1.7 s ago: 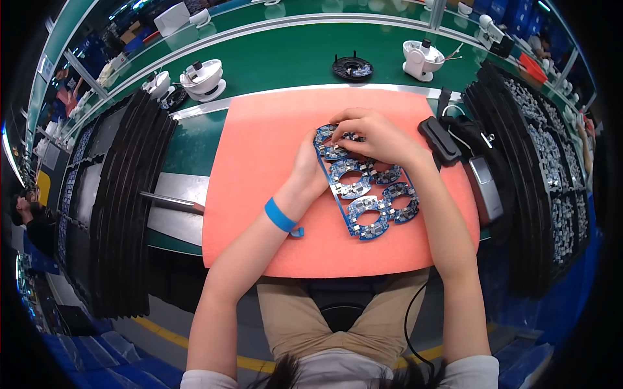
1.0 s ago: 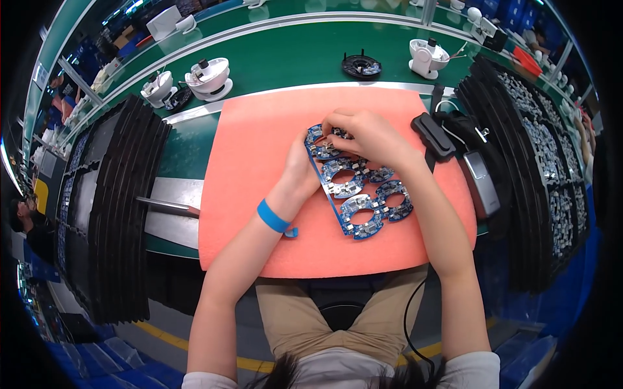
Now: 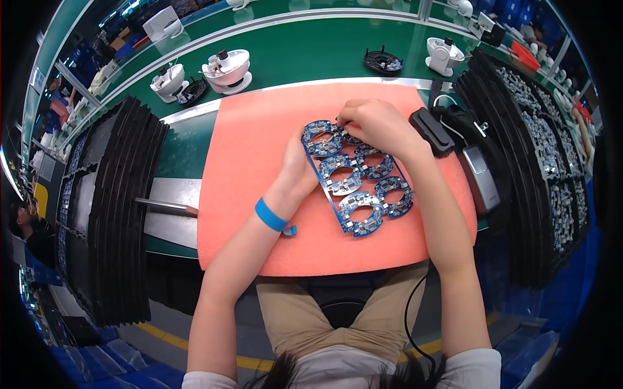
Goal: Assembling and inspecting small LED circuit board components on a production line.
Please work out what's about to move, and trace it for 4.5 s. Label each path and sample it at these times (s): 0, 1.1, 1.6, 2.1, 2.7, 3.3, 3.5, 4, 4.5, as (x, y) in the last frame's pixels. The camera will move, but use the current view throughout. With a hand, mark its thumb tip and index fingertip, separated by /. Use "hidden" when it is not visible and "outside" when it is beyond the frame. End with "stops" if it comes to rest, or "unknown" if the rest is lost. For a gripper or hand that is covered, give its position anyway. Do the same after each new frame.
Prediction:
left hand: (309, 123)/(343, 124) (306, 127)/(335, 125) (301, 128)/(329, 126) (302, 127)/(331, 125) (304, 127)/(332, 125) (302, 126)/(329, 124) (302, 126)/(330, 125) (306, 126)/(335, 125) (302, 127)/(329, 125)
right hand: (349, 127)/(346, 121) (339, 129)/(334, 117) (358, 120)/(356, 114) (356, 125)/(351, 118) (359, 126)/(356, 118) (370, 118)/(367, 114) (370, 120)/(367, 114) (337, 125)/(334, 115) (374, 124)/(371, 120)

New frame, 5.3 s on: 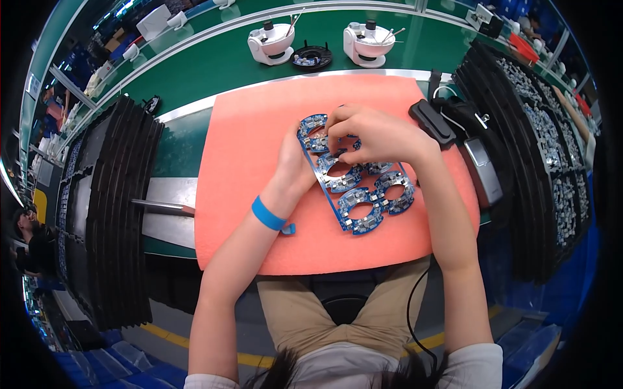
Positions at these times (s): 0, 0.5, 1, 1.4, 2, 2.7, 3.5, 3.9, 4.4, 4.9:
blue six-ring circuit board panel: (355, 166) (355, 166) (356, 166) (354, 163) (356, 137) (355, 140) (356, 138) (354, 138) (355, 137) (346, 134)
left hand: (303, 122)/(335, 118) (301, 123)/(333, 117) (306, 122)/(335, 119) (304, 120)/(335, 116) (308, 119)/(334, 117) (313, 125)/(333, 119) (312, 126)/(330, 121) (313, 127)/(337, 121) (314, 127)/(334, 120) (305, 123)/(327, 117)
right hand: (348, 153)/(341, 144) (345, 161)/(339, 151) (336, 122)/(337, 108) (336, 110)/(344, 101) (341, 124)/(336, 114) (323, 136)/(321, 124) (321, 135)/(323, 125) (345, 139)/(341, 137) (343, 136)/(342, 130) (340, 138)/(335, 132)

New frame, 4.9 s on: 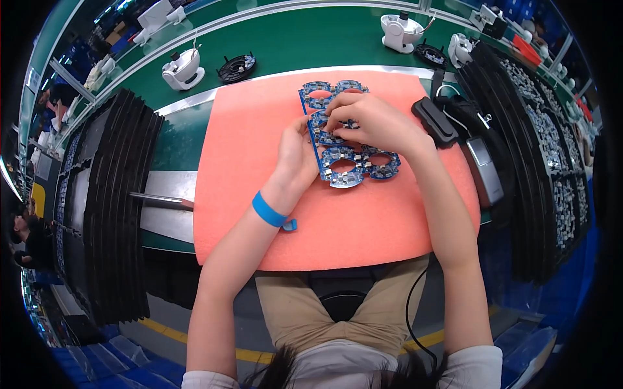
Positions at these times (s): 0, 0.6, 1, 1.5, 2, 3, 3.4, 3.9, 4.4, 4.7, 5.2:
blue six-ring circuit board panel: (348, 129) (342, 123) (336, 115) (338, 114) (334, 112) (335, 111) (337, 112) (338, 112) (337, 113) (340, 113) (332, 110)
left hand: (307, 118)/(329, 112) (311, 112)/(335, 110) (301, 119)/(323, 110) (305, 129)/(324, 120) (296, 122)/(318, 112) (300, 123)/(318, 112) (302, 122)/(320, 114) (301, 124)/(322, 112) (297, 125)/(325, 114) (300, 122)/(321, 108) (302, 125)/(314, 114)
right hand: (342, 133)/(337, 127) (344, 135)/(343, 126) (337, 136)/(335, 128) (328, 128)/(329, 121) (334, 136)/(331, 131) (318, 124)/(320, 117) (320, 140)/(316, 133) (323, 147)/(315, 136) (322, 140)/(322, 130) (345, 119)/(348, 104) (336, 117)/(346, 104)

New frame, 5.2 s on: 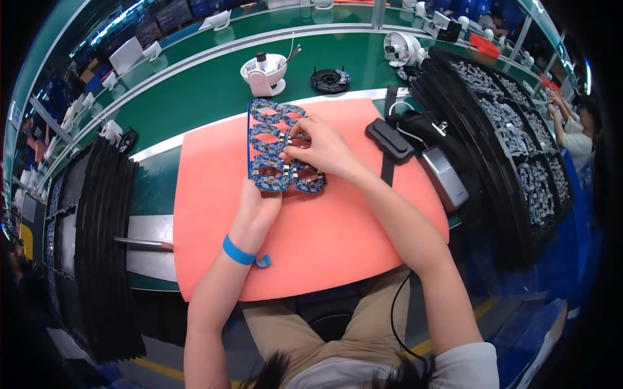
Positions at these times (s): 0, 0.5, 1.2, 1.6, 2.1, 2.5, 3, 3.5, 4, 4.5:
blue six-ring circuit board panel: (284, 144) (286, 147) (283, 145) (284, 145) (284, 144) (285, 144) (285, 145) (294, 144) (294, 148) (291, 156)
left hand: (258, 162)/(268, 150) (260, 158)/(271, 146) (255, 158)/(265, 148) (257, 158)/(264, 147) (257, 159)/(263, 149) (260, 158)/(266, 149) (260, 158)/(268, 149) (267, 161)/(277, 153) (269, 167)/(286, 162) (265, 182)/(283, 174)
right hand: (288, 151)/(297, 136) (377, 152)/(379, 132) (528, 248)/(537, 238) (515, 258)/(512, 247) (521, 258)/(516, 245) (520, 258)/(517, 246) (519, 259)/(515, 247) (544, 294)/(528, 301) (450, 53)/(454, 52) (432, 73)/(434, 63)

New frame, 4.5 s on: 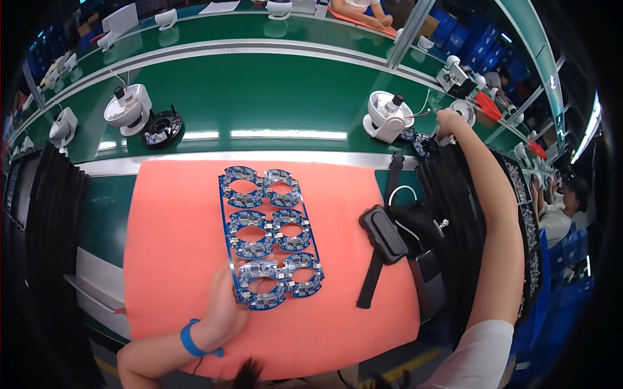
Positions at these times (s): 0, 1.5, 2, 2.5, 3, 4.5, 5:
blue six-ring circuit board panel: (271, 232) (267, 231) (270, 234) (266, 234) (254, 231) (246, 259) (254, 262)
left hand: (235, 261)/(258, 253) (233, 257)/(256, 248) (225, 241)/(254, 234) (222, 237)/(245, 228) (219, 237)/(241, 228) (206, 238)/(246, 227) (205, 231)/(258, 225)
right hand: (440, 141)/(445, 129) (458, 129)/(457, 138) (431, 125)/(429, 122) (293, 197)/(297, 193) (292, 217)/(290, 206) (268, 260)/(266, 250) (271, 254)/(264, 244)

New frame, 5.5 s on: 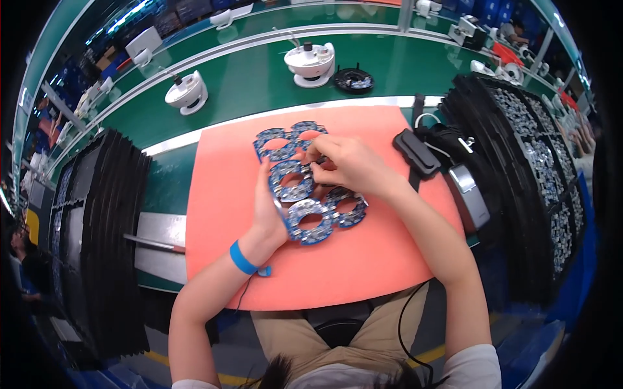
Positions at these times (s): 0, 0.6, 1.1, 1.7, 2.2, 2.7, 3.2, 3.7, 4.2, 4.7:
blue six-ring circuit board panel: (309, 180) (307, 176) (306, 176) (302, 170) (300, 165) (302, 166) (303, 166) (291, 158) (280, 151) (276, 147)
left hand: (267, 157)/(307, 155) (264, 159)/(297, 151) (270, 158)/(301, 150) (266, 158)/(296, 145) (263, 152)/(298, 143) (267, 154)/(304, 146) (269, 155)/(303, 149) (265, 149)/(294, 138) (255, 149)/(276, 130) (253, 147)/(264, 123)
right hand: (317, 169)/(319, 159) (337, 155)/(333, 148) (343, 157)/(338, 148) (338, 159)/(334, 151) (328, 161)/(324, 155) (331, 160)/(326, 152) (313, 168)/(309, 160) (317, 186)/(311, 178) (320, 180)/(312, 171) (321, 178)/(314, 173)

